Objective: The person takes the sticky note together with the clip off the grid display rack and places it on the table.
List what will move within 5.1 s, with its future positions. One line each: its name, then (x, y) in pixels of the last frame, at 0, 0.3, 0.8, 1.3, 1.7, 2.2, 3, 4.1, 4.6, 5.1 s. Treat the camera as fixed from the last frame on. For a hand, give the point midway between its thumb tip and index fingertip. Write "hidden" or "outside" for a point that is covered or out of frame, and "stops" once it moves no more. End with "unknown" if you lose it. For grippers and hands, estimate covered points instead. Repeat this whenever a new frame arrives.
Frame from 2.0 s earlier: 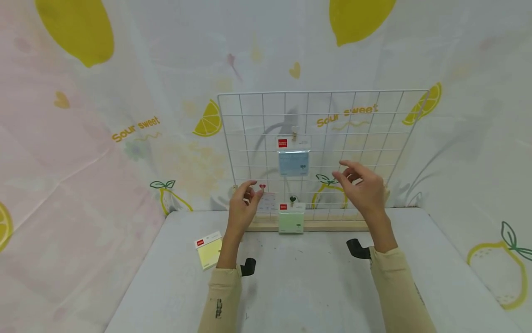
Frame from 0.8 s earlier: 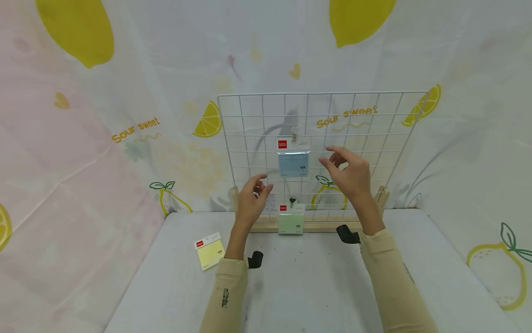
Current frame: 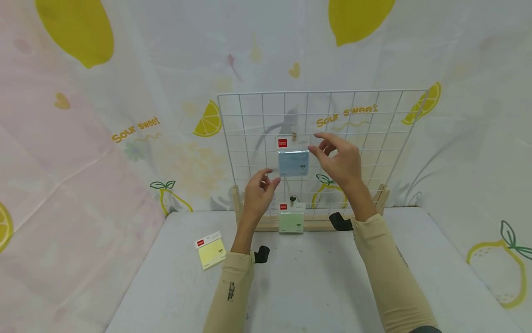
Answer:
blue sticky note pack: (293, 157) (293, 157) (293, 157) (293, 157) (293, 159) (292, 159) (292, 159) (290, 161) (288, 164) (286, 167)
wooden clip with white decoration: (294, 135) (294, 135) (294, 135) (294, 135) (296, 132) (297, 132) (298, 132) (303, 136) (309, 140) (314, 147)
right hand: (308, 142) (302, 139) (294, 133) (290, 129) (289, 130) (290, 130) (291, 131) (298, 133) (304, 137) (310, 146)

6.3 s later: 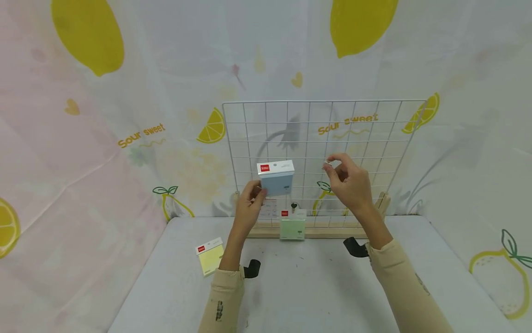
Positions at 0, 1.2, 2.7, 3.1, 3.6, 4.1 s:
blue sticky note pack: (276, 179) (263, 185) (249, 198) (245, 202) (238, 205) (232, 210)
wooden clip with white decoration: (326, 166) (334, 176) (344, 189) (348, 193) (351, 197) (356, 202)
left hand: (262, 187) (250, 194) (235, 206) (230, 211) (223, 213) (218, 218)
right hand: (322, 164) (331, 175) (341, 190) (345, 192) (349, 196) (355, 202)

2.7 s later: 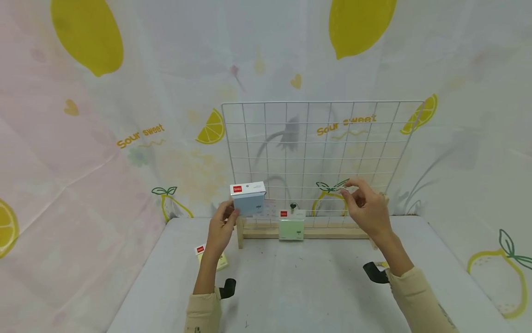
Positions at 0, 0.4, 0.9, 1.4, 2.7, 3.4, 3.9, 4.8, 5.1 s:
blue sticky note pack: (249, 199) (244, 203) (237, 205) (231, 211) (214, 222) (206, 234) (202, 242) (196, 258) (196, 262)
wooden clip with white decoration: (343, 190) (346, 194) (350, 197) (355, 202) (367, 218) (373, 223) (377, 227) (381, 233) (384, 239)
left hand: (234, 207) (230, 211) (223, 214) (217, 219) (199, 231) (190, 241) (185, 250) (177, 264) (177, 267)
right hand: (340, 190) (344, 193) (347, 197) (354, 202) (366, 219) (370, 224) (374, 227) (379, 233) (382, 237)

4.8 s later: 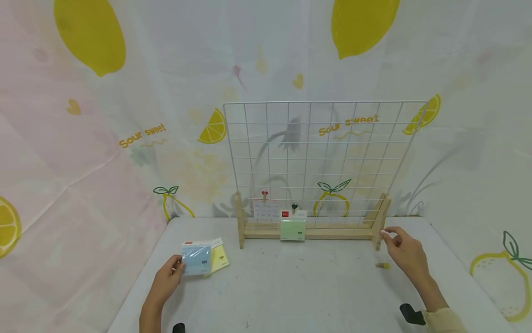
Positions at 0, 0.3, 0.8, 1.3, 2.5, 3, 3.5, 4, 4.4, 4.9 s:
blue sticky note pack: (197, 258) (197, 260) (196, 265) (193, 268) (196, 272) (198, 269) stops
wooden clip with white decoration: (383, 234) (386, 240) (389, 246) (391, 251) (394, 262) stops
left hand: (178, 264) (179, 267) (179, 269) (178, 271) (179, 279) (179, 279) (182, 269) (187, 262) (191, 254) (194, 250)
right hand: (381, 234) (384, 238) (388, 246) (391, 251) (397, 259) (398, 261) (391, 250) (385, 243) (377, 238) (370, 233)

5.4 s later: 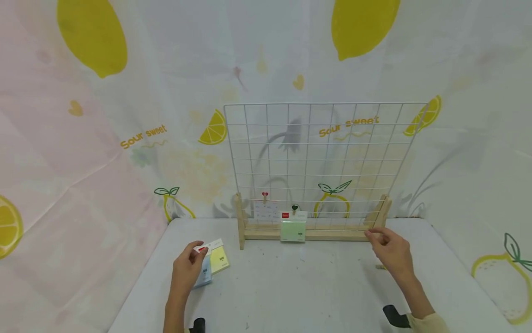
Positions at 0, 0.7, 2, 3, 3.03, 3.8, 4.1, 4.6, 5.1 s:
left hand: (199, 248) (210, 246) (223, 240) (227, 235) (227, 235) (233, 232) (234, 232) (236, 229) (238, 227)
right hand: (365, 234) (359, 231) (347, 223) (334, 218) (334, 218) (322, 215) (318, 214) (313, 213) (309, 212)

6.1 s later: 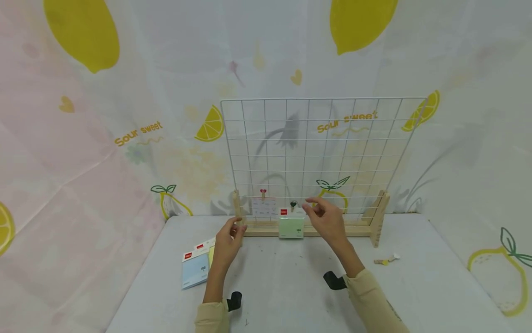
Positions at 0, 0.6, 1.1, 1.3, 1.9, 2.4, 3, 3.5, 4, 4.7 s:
left hand: (239, 223) (240, 221) (241, 220) (241, 219) (245, 216) (247, 214) (249, 214) stops
right hand: (301, 205) (295, 202) (290, 200) (289, 199) (282, 196) (276, 195) (270, 195) (264, 195) (259, 195) (258, 195)

